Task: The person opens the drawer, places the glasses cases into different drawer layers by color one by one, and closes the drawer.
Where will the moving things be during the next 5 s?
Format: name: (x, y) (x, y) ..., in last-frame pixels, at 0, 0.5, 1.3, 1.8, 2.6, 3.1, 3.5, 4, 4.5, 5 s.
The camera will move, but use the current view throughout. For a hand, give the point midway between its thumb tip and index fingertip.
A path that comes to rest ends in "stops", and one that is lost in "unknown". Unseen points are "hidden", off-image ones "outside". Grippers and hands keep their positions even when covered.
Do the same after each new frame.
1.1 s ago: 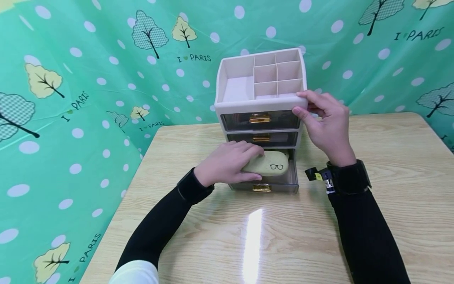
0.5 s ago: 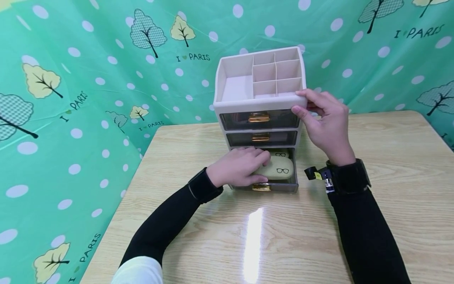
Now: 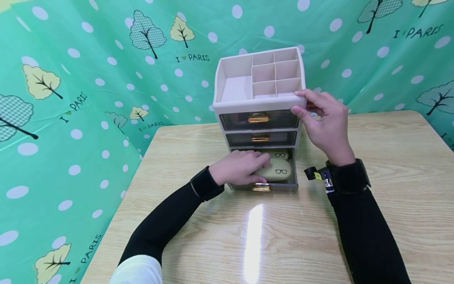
green glasses case: (267, 170) (266, 172) (263, 172) (261, 172) (261, 172) (261, 172) (261, 170) (260, 164) (259, 162) (259, 158)
translucent gray drawer with gold handle: (262, 177) (262, 177) (262, 177) (262, 177) (262, 177) (262, 176) (262, 175) (262, 170) (261, 168) (261, 164)
left hand: (263, 177) (260, 178) (260, 178) (264, 179) (267, 196) (266, 192) (264, 188) (265, 179) (264, 178) (263, 172)

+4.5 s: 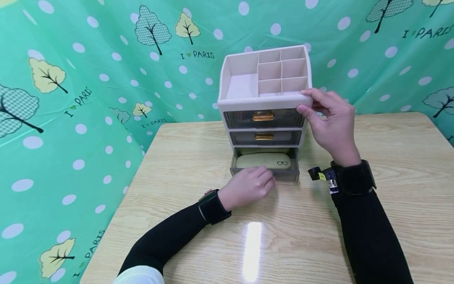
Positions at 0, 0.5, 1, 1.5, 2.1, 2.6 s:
translucent gray drawer with gold handle: (265, 167) (265, 163) (265, 160) (265, 156) stops
left hand: (268, 177) (267, 171) (267, 165) (269, 159) (268, 155) (269, 154)

